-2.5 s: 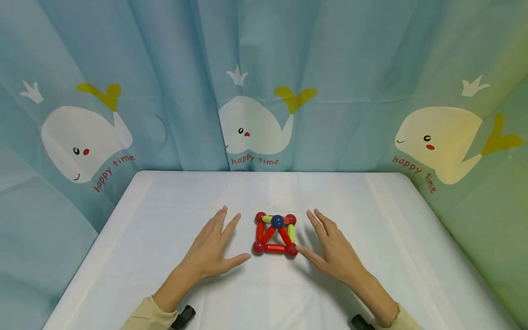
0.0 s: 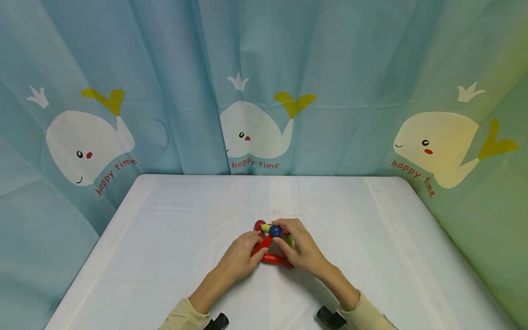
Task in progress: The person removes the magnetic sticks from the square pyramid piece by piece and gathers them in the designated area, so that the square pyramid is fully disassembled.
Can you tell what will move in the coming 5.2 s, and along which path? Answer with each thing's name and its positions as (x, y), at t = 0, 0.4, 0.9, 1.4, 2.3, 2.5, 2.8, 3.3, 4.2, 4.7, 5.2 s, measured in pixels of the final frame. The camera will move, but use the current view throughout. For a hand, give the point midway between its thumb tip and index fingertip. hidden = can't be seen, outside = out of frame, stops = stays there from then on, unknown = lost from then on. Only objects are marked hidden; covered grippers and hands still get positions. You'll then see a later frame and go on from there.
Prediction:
blue magnetic ball: (276, 232) (276, 233) (276, 233) (279, 229) (281, 235) (282, 235) (282, 236) (281, 236) (277, 238) (277, 237) (289, 225)
red magnetic stick: (265, 244) (265, 245) (265, 245) (263, 244) (267, 247) (267, 250) (266, 252) (266, 255) (268, 259) (268, 260) (260, 258)
red magnetic stick: hidden hidden (284, 252) (282, 248) (283, 252) (284, 253) (286, 254) (286, 253) (284, 247) (284, 247) (287, 241)
red magnetic stick: hidden hidden hidden hidden (291, 237) (292, 237) (292, 237) hidden hidden hidden (272, 230)
red and green magnetic frame: (274, 244) (275, 245) (275, 245) (274, 248) (276, 250) (277, 251) (276, 252) (275, 253) (272, 256) (270, 255) (267, 250)
left hand: (275, 247) (275, 247) (275, 246) (272, 249) (281, 235) (284, 235) (285, 237) (283, 239) (278, 243) (277, 244) (273, 245)
right hand: (284, 233) (285, 233) (284, 233) (286, 231) (291, 236) (292, 237) (292, 237) (292, 237) (286, 240) (286, 240) (298, 227)

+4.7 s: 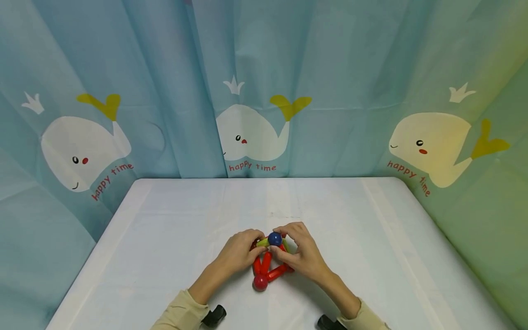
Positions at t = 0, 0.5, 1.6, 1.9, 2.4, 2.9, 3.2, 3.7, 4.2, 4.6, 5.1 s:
blue magnetic ball: (275, 239) (287, 227) (282, 235) (280, 237) (279, 238) (305, 220) (306, 224) (307, 221) (312, 206) (314, 202) (315, 201)
red magnetic stick: (266, 262) (258, 261) (259, 256) (261, 255) (261, 255) (261, 256) (258, 255) (257, 263) stops
left hand: (275, 246) (271, 247) (286, 245) (292, 246) (294, 245) (289, 249) (285, 247) (271, 244) (261, 246) stops
right hand: (283, 242) (296, 229) (292, 236) (289, 238) (289, 239) (315, 222) (316, 225) (317, 220) (322, 205) (325, 201) (326, 200)

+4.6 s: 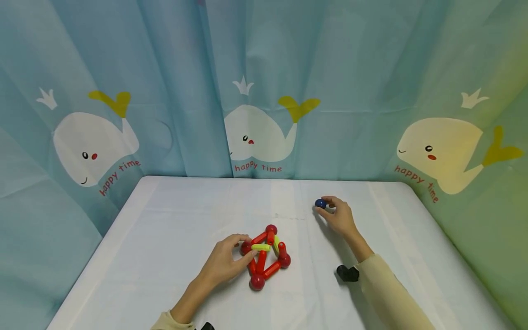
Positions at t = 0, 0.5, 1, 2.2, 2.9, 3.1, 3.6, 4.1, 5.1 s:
red magnetic stick: (262, 261) (262, 261) (262, 261) (263, 258) (266, 257) (266, 256) (257, 257) (251, 259) (250, 261)
red magnetic stick: (282, 249) (282, 249) (282, 249) (282, 248) (284, 244) (286, 239) (286, 236) stops
red magnetic stick: (271, 237) (271, 237) (271, 237) (272, 238) (273, 234) (275, 229) stops
red and green magnetic frame: (265, 256) (265, 255) (265, 255) (266, 255) (268, 251) (270, 246) (270, 242) stops
left hand: (264, 248) (264, 249) (264, 249) (272, 260) (278, 260) (278, 258) (269, 258) (261, 261) (262, 264)
right hand: (330, 203) (331, 203) (333, 203) (294, 262) (280, 279) (278, 276) (274, 267) stops

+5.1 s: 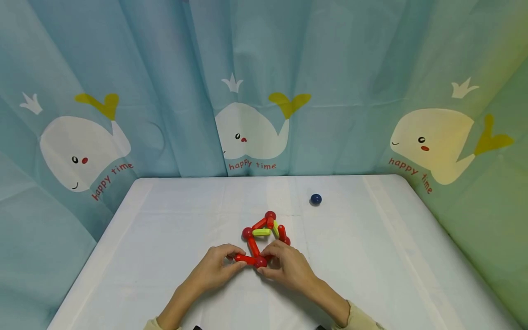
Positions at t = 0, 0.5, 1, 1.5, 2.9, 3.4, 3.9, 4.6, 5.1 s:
red magnetic stick: (245, 259) (226, 248) (210, 230) (202, 212) stops
left hand: (257, 262) (239, 252) (220, 230) (213, 213) (215, 210) (224, 216) (243, 228) (273, 239) (291, 236)
right hand: (269, 265) (272, 265) (273, 265) (273, 265) (274, 263) (293, 257) (302, 248) stops

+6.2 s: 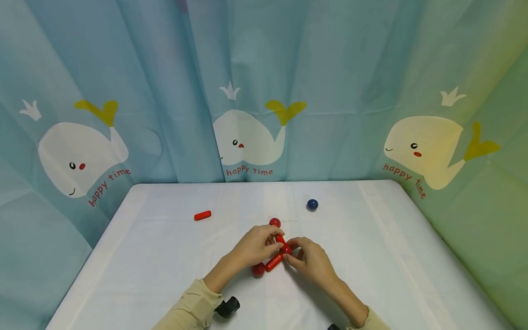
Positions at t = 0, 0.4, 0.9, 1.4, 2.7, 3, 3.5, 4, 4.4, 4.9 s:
red magnetic stick: (280, 240) (278, 241) (278, 243) (278, 242) (204, 223) stops
left hand: (293, 242) (291, 242) (290, 244) (290, 244) (212, 220) (209, 221) (206, 221) (229, 223) (262, 236) (279, 239)

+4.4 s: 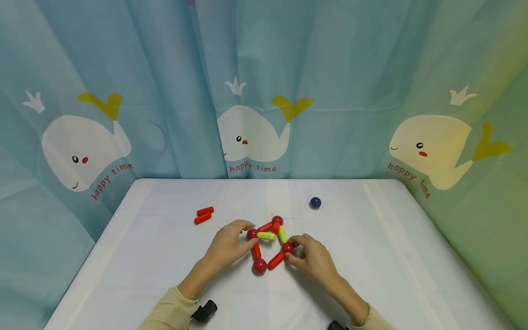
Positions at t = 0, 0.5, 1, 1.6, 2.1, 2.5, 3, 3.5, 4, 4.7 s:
red magnetic stick: (276, 227) (276, 232) (277, 235) (277, 237) (278, 237) (277, 236) (276, 233) (265, 224) (241, 224) (207, 227)
left hand: (265, 234) (281, 238) (288, 239) (288, 240) (287, 240) (286, 238) (284, 234) (273, 225) (249, 225) (215, 228)
right hand: (298, 250) (297, 256) (294, 264) (299, 234) (294, 233) stops

